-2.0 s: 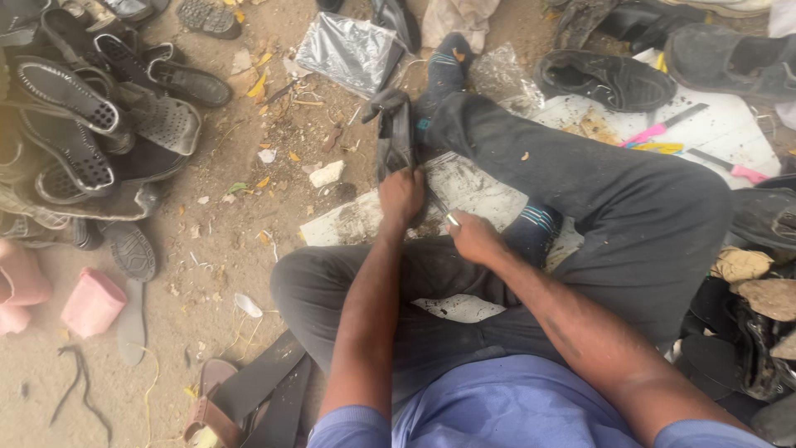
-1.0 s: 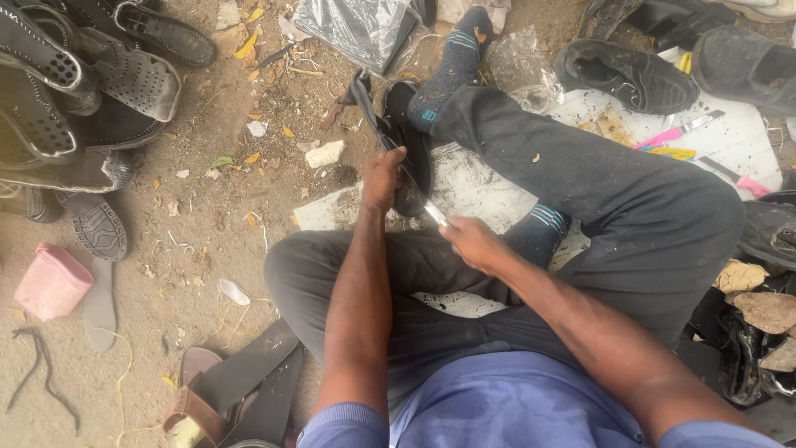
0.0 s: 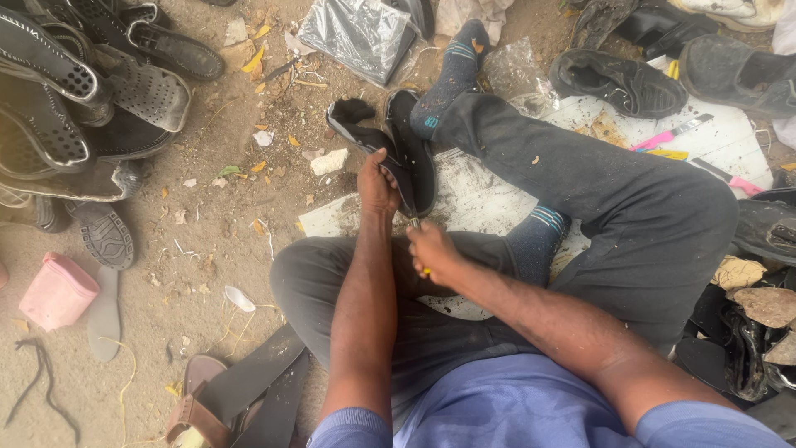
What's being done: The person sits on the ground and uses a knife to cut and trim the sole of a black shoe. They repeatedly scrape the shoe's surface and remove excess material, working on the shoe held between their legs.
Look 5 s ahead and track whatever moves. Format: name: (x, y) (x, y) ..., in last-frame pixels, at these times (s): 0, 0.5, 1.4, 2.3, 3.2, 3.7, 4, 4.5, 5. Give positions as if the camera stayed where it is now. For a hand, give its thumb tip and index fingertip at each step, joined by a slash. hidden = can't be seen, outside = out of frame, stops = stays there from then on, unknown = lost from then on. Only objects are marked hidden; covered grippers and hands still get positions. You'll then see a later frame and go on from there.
knife with yellow handle: (417, 228) (401, 240) (393, 126) (400, 156) (391, 210) (461, 200) (458, 180) (455, 165) (462, 164)
black shoe upper: (373, 143) (360, 151) (343, 158) (346, 158) (338, 168) (368, 181) (379, 167) (391, 170) (397, 190)
left hand: (384, 150)/(379, 166) (356, 152)/(356, 162) (371, 123)/(358, 113) (381, 123)/(371, 132) (320, 109)/(320, 117) (397, 137)/(381, 137) (436, 162)/(413, 143) (453, 189)/(418, 139) (395, 135)/(384, 156)
right hand: (408, 228)/(408, 234) (393, 249)/(396, 257) (400, 142)/(401, 131) (405, 170)/(407, 164) (409, 230)/(405, 210) (469, 217)/(470, 211) (465, 198)/(465, 199) (468, 184)/(465, 174) (476, 189)/(469, 184)

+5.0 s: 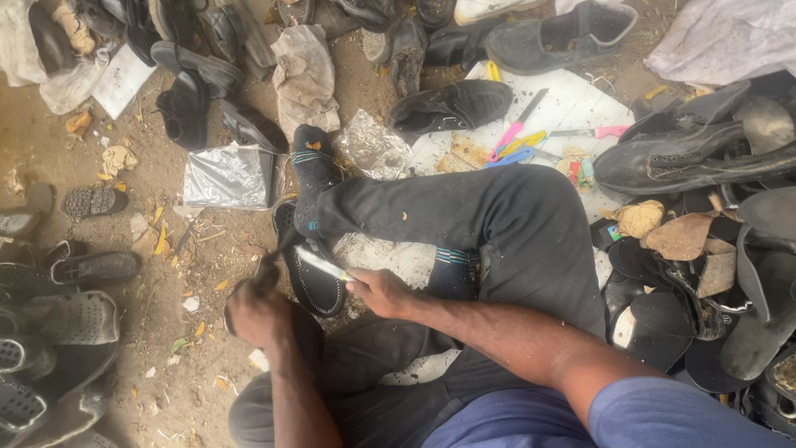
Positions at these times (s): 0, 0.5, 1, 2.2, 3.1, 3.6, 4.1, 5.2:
knife with yellow handle: (330, 268) (344, 272) (341, 263) (356, 173) (374, 274) (353, 272) (348, 265) (332, 280)
black shoe upper: (280, 317) (710, 230) hidden (601, 226) stops
dusty black shoe: (450, 107) (450, 107) (450, 107) (391, 128) (284, 289) stops
left hand: (261, 269)/(264, 288) (765, 308)/(769, 239) (313, 288)/(301, 298) (258, 285)/(269, 278) (300, 287)/(271, 268) (310, 277)/(293, 259) (315, 275)/(297, 266) (305, 262)/(304, 261)
right hand: (350, 284)/(347, 279) (361, 290)/(363, 288) (351, 281)/(351, 270) (357, 169)/(366, 169) (377, 279)/(385, 286) (367, 283)/(367, 275) (354, 271)/(357, 270) (338, 287)/(342, 287)

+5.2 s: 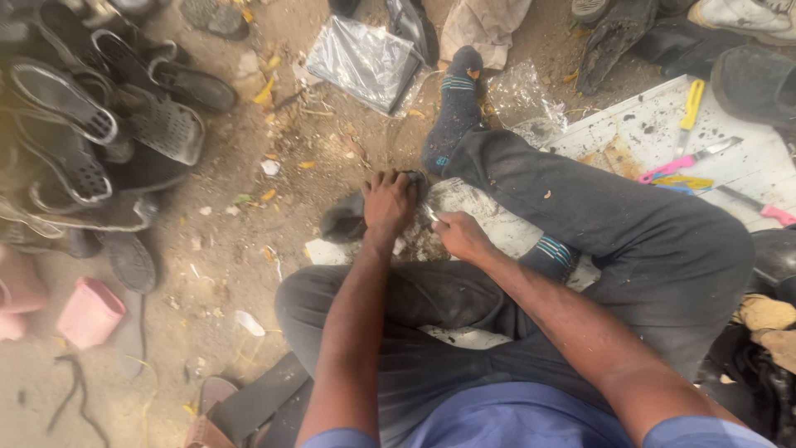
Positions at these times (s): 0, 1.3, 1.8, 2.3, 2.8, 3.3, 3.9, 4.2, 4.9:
knife with yellow handle: (432, 215) (429, 231) (430, 244) (448, 222) (435, 213) (443, 237) (444, 253) (444, 249) (439, 243)
dusty black shoe: (371, 208) (384, 218) (390, 219) (407, 203) (401, 210) (401, 211) (404, 201) stops
left hand: (414, 187)/(409, 185) (405, 178)/(397, 182) (410, 176)/(400, 181) (426, 185)/(394, 190) (411, 187)/(405, 201) (404, 179)/(395, 196) (419, 189)/(388, 193) (426, 219)/(414, 225) (428, 221)/(422, 228)
right hand: (437, 225)/(437, 226) (435, 243)/(438, 254) (437, 261)/(439, 263) (449, 230)/(450, 231) (439, 221)/(446, 222) (446, 247)/(452, 248) (444, 261)/(448, 257) (445, 257)/(449, 253) (442, 256)/(447, 249)

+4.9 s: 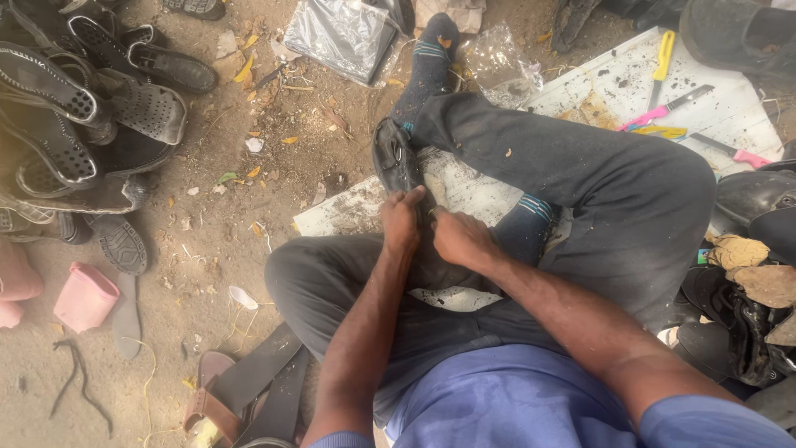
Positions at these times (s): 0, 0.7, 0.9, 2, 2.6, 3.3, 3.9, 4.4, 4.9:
knife with yellow handle: (433, 212) (454, 214) (459, 238) (451, 178) (429, 173) (419, 195) (410, 237) (438, 210) (432, 187)
dusty black shoe: (400, 172) (413, 170) (415, 172) (389, 183) (382, 183) (388, 182) (376, 176) (393, 181) (397, 177)
left hand: (421, 190)/(415, 198) (412, 178)/(418, 175) (412, 176)/(418, 173) (430, 169)/(421, 171) (411, 155)/(401, 156) (392, 160)/(384, 178) (375, 148)/(379, 144) (413, 170)/(389, 160) (400, 158)/(392, 160)
right hand: (436, 225)/(441, 218) (451, 233)/(457, 229) (458, 267)/(463, 254) (458, 186)/(453, 176) (434, 182)/(440, 184) (426, 216)/(424, 201) (425, 255)/(426, 245) (457, 225)/(455, 216) (438, 201)/(436, 181)

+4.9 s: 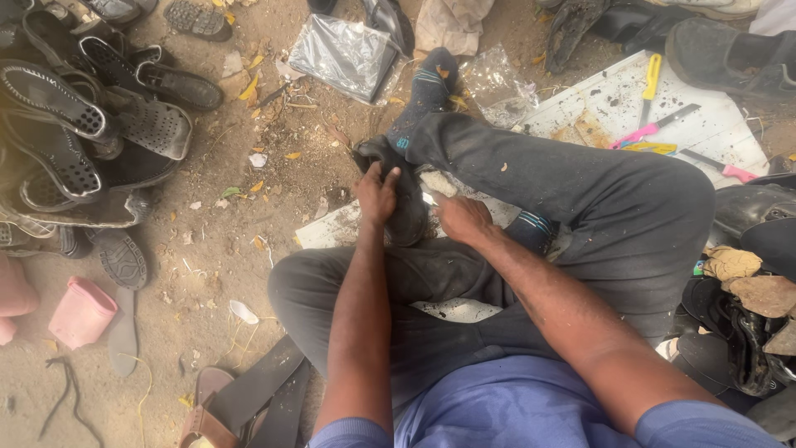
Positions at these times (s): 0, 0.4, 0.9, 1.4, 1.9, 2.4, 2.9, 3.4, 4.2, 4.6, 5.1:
knife with yellow handle: (430, 198) (437, 226) (431, 236) (426, 252) (460, 223) (432, 201) (432, 198) (437, 203) (446, 196) (425, 198) (424, 191)
dusty black shoe: (396, 189) (396, 191) (393, 186) (387, 180) (349, 217) (358, 181) (348, 175) hidden hidden hidden hidden
dark sole with grid pattern: hidden hidden hidden (413, 197) (408, 195) (408, 195) (408, 195) (408, 195) (171, 133) (118, 160) (58, 190)
small shiny black shoe: (389, 22) (389, 22) (389, 22) (389, 22) (389, 22) (389, 22) (389, 22) (389, 22) (389, 22) (389, 22) outside
left hand: (398, 170)/(390, 172) (390, 166)/(393, 169) (381, 165)/(385, 166) (365, 155)/(371, 151) (335, 181)/(325, 194) (402, 178)/(378, 155) (363, 169)/(364, 169) (701, 213)/(698, 169) (212, 167)/(231, 173) (382, 60)/(372, 59) outside
right hand: (436, 211)/(434, 192) (443, 233)/(441, 222) (436, 253)/(438, 240) (443, 274)/(445, 257) (476, 246)/(476, 228) (448, 214)/(446, 202) (451, 214)/(451, 207) (451, 218)/(452, 207) (444, 205)/(442, 189) (439, 213)/(438, 197) (432, 203)/(432, 184)

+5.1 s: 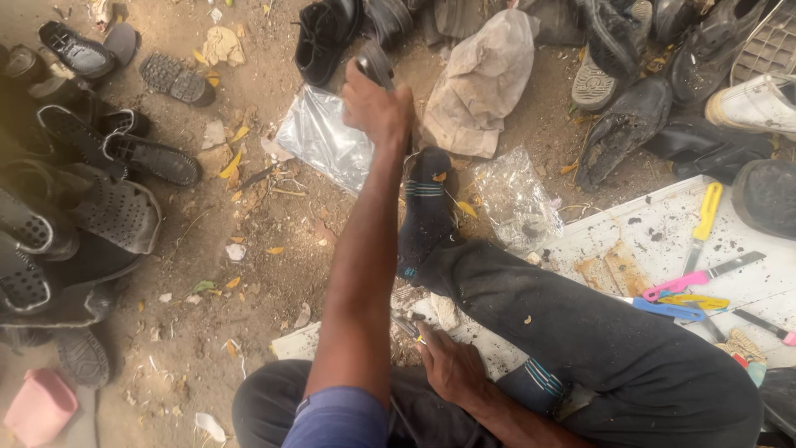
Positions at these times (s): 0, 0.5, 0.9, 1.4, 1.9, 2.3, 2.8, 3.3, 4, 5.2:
knife with yellow handle: (413, 331) (404, 325) (409, 325) (418, 319) (475, 344) (443, 299) (350, 197) (439, 357) (391, 328) (372, 313)
dark sole with grid pattern: (11, 308) outside stops
small shiny black shoe: (379, 77) (314, 265) (325, 266) (325, 266) (325, 266) (322, 267) (333, 272) (333, 281) (359, 284) (361, 280)
clear plastic packet with dark contents: (327, 137) (327, 137) (345, 139) (275, 150) (406, 390) (475, 386) hidden hidden hidden hidden
left hand: (393, 97)/(347, 65) (342, 220)/(328, 235) (388, 181)/(362, 178) (251, 194)/(266, 207) (311, 401)/(325, 393) (286, 287)/(284, 280) (320, 297)/(315, 269) (316, 286)/(316, 285) (352, 310)/(352, 301) (358, 304)/(351, 297)
right hand: (421, 349)/(423, 322) (423, 353)/(422, 324) (425, 350)/(428, 325) (428, 340)/(433, 322) (464, 371)/(466, 362) (469, 334)/(459, 306) (336, 228)/(355, 201) (436, 382)/(438, 384) (403, 349)/(411, 334) (392, 345)/(392, 324)

